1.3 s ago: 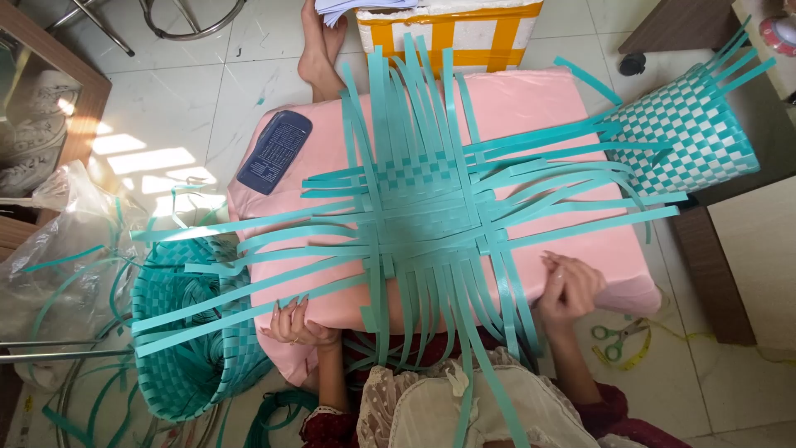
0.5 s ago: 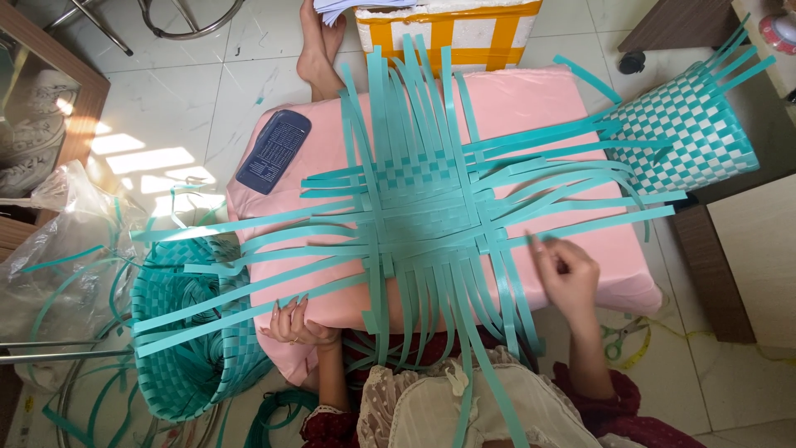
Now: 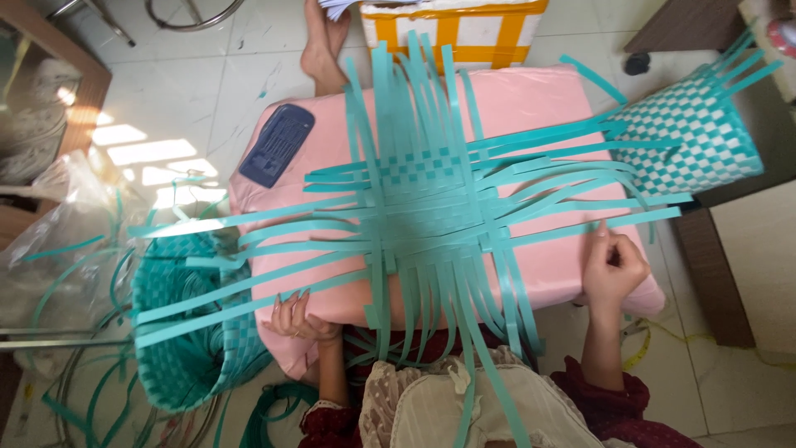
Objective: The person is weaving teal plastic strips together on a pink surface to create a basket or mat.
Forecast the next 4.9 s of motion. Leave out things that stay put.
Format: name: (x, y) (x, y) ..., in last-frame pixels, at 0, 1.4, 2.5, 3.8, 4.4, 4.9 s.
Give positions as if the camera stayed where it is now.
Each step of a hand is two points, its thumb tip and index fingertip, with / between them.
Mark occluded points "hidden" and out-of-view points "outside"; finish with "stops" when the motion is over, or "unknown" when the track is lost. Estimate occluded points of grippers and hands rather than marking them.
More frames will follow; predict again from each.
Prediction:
long dark teal plastic strip: hidden hidden (455, 267) hidden (470, 110) (461, 105)
left hand: (308, 317)/(306, 296) (161, 306)/(138, 316) (421, 300)/(451, 290) (373, 153)/(351, 136) (353, 154)/(343, 133) (364, 158)/(355, 132)
right hand: (604, 228)/(597, 256) (614, 227)/(607, 253) (525, 261)/(474, 237) (662, 24)/(653, 38) (407, 135)/(406, 140) (399, 146)/(405, 158)

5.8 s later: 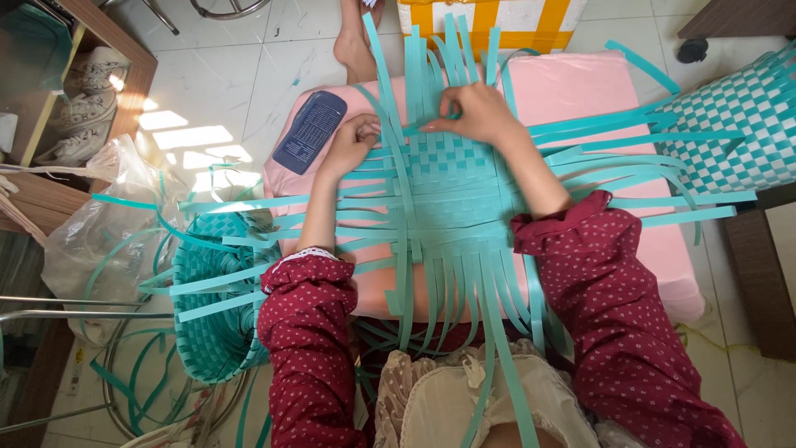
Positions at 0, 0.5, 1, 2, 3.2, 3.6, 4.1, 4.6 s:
long dark teal plastic strip: (506, 65) (512, 59) (446, 22) (520, 106) (558, 159) (557, 158) (555, 129) (539, 111)
left hand: (373, 141)/(384, 125) (370, 136)/(374, 124) (368, 117)/(346, 80) (346, 114)/(341, 113) (368, 129)/(364, 116) (369, 127)/(363, 116) (364, 130)/(367, 116) (367, 140)/(360, 139)
right hand: (426, 131)/(448, 118) (446, 110)/(471, 130) (472, 59)/(458, 60) (572, 53)/(590, 37) (450, 123)/(456, 126) (451, 127)/(444, 134) (430, 113)/(439, 123) (405, 141)/(412, 131)

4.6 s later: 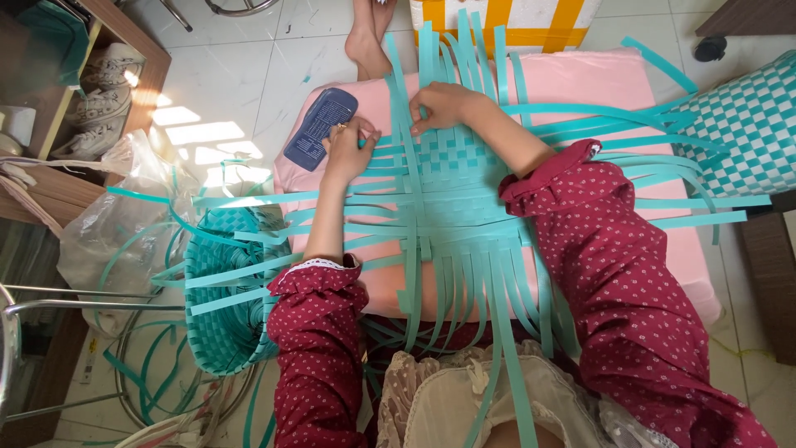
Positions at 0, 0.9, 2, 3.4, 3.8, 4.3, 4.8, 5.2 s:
long dark teal plastic strip: (553, 108) (538, 125) (506, 64) (539, 124) (537, 123) (536, 156) (531, 152) (501, 182)
left hand: (377, 135)/(371, 135) (356, 130)/(357, 122) (432, 148)/(419, 119) (411, 130)/(412, 115) (411, 129)/(411, 114) (409, 141)/(420, 118) (410, 137)/(411, 115) (408, 140)/(413, 108)
right hand: (416, 137)/(423, 127) (442, 122)/(454, 136) (426, 102)/(434, 108) (440, 116)/(443, 107) (424, 133)/(439, 101) (427, 136)/(433, 95) (427, 117)/(435, 102) (442, 145)/(429, 135)

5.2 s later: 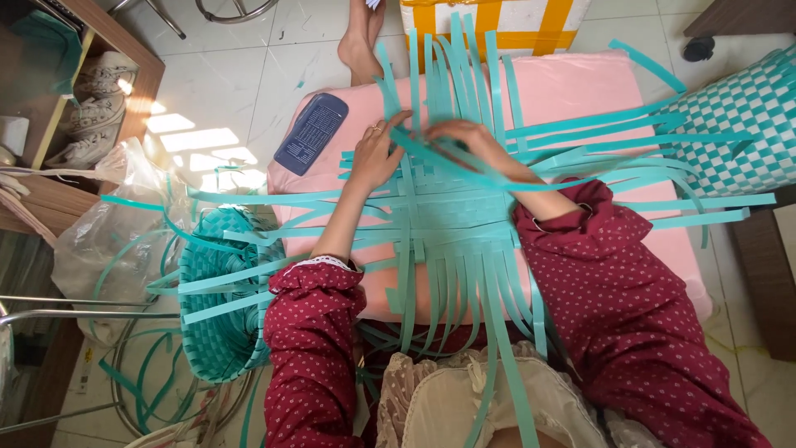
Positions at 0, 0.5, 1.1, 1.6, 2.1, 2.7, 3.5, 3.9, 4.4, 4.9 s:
long dark teal plastic strip: (498, 183) (481, 216) (523, 89) (535, 93) (534, 103) (534, 121) (514, 60) (512, 66) (512, 59) (513, 59)
left hand: (404, 142)/(409, 110) (414, 146)/(411, 132) (405, 146)/(415, 132) (406, 145)/(409, 115) (390, 134)/(390, 109) (426, 116)/(432, 102) (426, 130)/(440, 114) (420, 130)/(432, 120) stops
right hand: (438, 147)/(425, 138) (430, 157)/(419, 159) (433, 126)/(434, 117) (433, 128)/(439, 109) (438, 143)/(429, 137) (436, 146)/(430, 141) (472, 123)/(456, 105) (459, 127)/(449, 120) (455, 126)/(446, 121) (445, 128)/(442, 119)

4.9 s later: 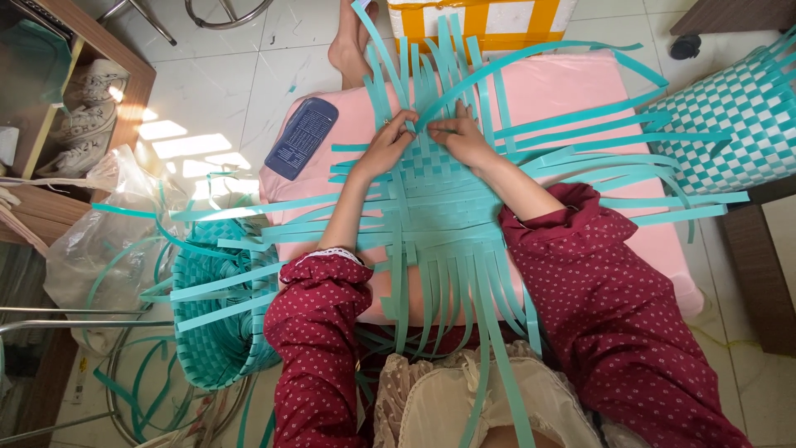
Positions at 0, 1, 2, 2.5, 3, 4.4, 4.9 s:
long dark teal plastic strip: (498, 63) (496, 63) (475, 61) (485, 53) (504, 89) (524, 119) (522, 121)
left hand: (409, 133)/(421, 124) (409, 134)/(419, 125) (406, 131)/(418, 122) (412, 134)/(417, 115) (410, 139)/(415, 123) (365, 144)/(363, 144) (402, 137)/(402, 117)
right hand: (433, 132)/(431, 123) (445, 132)/(443, 116) (432, 129)/(440, 123) (446, 125)/(440, 116) (446, 130)/(449, 117) (433, 155)/(439, 133) (434, 159)/(437, 137)

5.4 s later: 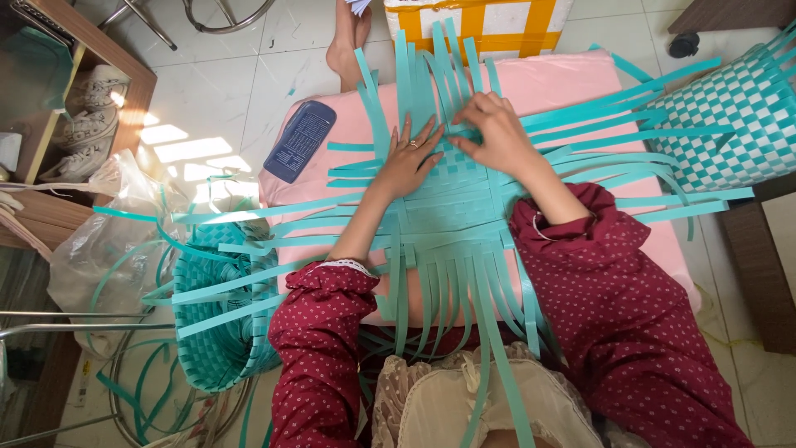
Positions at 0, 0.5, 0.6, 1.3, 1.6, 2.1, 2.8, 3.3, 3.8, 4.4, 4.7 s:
long dark teal plastic strip: (529, 119) (504, 68) (491, 60) (509, 86) (512, 98) (532, 114) (527, 119) (523, 120) (526, 118) (518, 108) (490, 60)
left hand: (439, 153)/(444, 124) (440, 154)/(445, 125) (439, 154)/(445, 125) (439, 151)/(429, 109) (439, 152)/(438, 115) (439, 155)/(442, 126) (440, 152)/(428, 111) stops
right hand: (456, 145)/(457, 127) (481, 136)/(468, 117) (467, 130)/(460, 122) (457, 133)/(455, 118) (451, 137)/(455, 119) (472, 152)/(465, 139) (461, 136)/(458, 118) (451, 135)/(444, 125) (458, 134)/(460, 121) (458, 148)/(464, 137) (453, 125)/(454, 104)

